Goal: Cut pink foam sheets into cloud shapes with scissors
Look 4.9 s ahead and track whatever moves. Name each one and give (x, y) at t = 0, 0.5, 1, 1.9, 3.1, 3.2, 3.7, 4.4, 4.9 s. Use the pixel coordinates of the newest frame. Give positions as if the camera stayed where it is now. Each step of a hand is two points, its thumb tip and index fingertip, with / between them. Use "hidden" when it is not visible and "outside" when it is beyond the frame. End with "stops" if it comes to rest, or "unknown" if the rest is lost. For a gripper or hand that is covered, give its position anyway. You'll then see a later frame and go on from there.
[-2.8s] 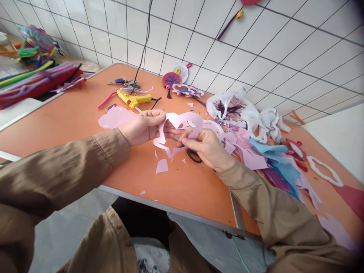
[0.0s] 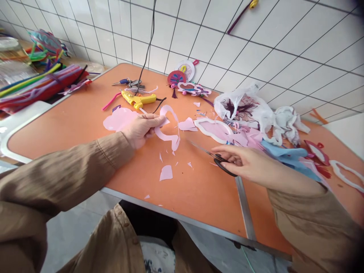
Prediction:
black-handled scissors: (215, 157) (207, 151) (195, 151) stops
pink foam cloud outline: (169, 127) (175, 128) (180, 132) (181, 136) (181, 136) (181, 136) (181, 137) (184, 139) (185, 139)
left hand: (173, 118)/(164, 123) (173, 130)/(176, 131) (183, 134)/(179, 137) (187, 136)/(185, 143) (184, 137)/(183, 144) (184, 137)/(184, 145) (187, 138)/(183, 145) (191, 140)/(182, 142) (188, 138)/(180, 141)
right hand: (217, 162)/(208, 154) (214, 171)/(196, 153) (189, 160)/(188, 156) (193, 161)/(190, 162) (192, 161)/(187, 162) (191, 161)/(188, 163) (192, 161)/(191, 164) (190, 161)/(189, 161) (187, 161)/(189, 162)

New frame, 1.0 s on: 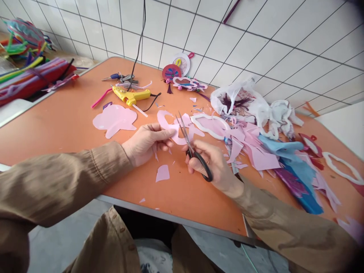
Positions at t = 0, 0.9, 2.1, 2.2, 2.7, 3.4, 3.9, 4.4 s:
pink foam cloud outline: (175, 129) (177, 133) (177, 134) (177, 134) (177, 134) (180, 136) stops
left hand: (179, 132)/(174, 135) (183, 133)/(181, 142) (180, 135)/(180, 143) (180, 135)/(180, 143) (184, 136)/(179, 144) (188, 138)/(178, 140) (184, 136)/(175, 139) (181, 132)/(171, 137)
right hand: (185, 160)/(185, 155) (190, 161)/(187, 161) (189, 161)/(184, 161) (188, 161)/(185, 162) (189, 161)/(188, 163) (187, 160)/(186, 159) stops

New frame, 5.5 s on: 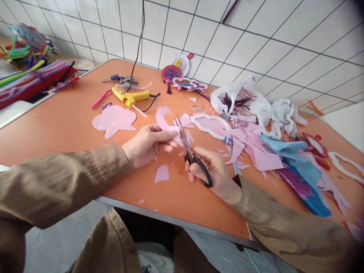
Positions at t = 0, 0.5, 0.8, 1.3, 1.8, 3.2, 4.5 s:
black-handled scissors: (190, 155) (189, 155) (189, 155) (189, 155) (189, 154) (197, 150) hidden
left hand: (175, 133)/(177, 137) (176, 133)/(180, 139) (175, 133)/(180, 140) (175, 135)/(181, 141) (177, 134)/(180, 139) (180, 130)/(171, 131) (178, 131)/(168, 132)
right hand: (187, 164)/(182, 159) (185, 165)/(181, 160) (183, 163)/(181, 159) (183, 163)/(182, 159) (181, 163)/(181, 160) (198, 164)/(188, 158) unknown

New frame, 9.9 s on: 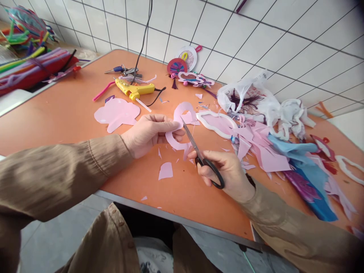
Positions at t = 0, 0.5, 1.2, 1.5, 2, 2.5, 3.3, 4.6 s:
pink foam cloud outline: (179, 127) (178, 127) (180, 133) stops
left hand: (190, 124)/(181, 130) (188, 125)/(178, 130) (185, 137)/(181, 139) (185, 137)/(181, 140) (183, 137)/(181, 141) (181, 137)/(179, 141) (181, 134)/(177, 140) (183, 136)/(179, 140)
right hand: (189, 166)/(189, 164) (188, 167)/(188, 164) (201, 171)/(190, 166) (199, 169)/(189, 164) (195, 172)/(189, 167) (194, 173)/(189, 167) (192, 175)/(192, 169) (190, 173)/(189, 169)

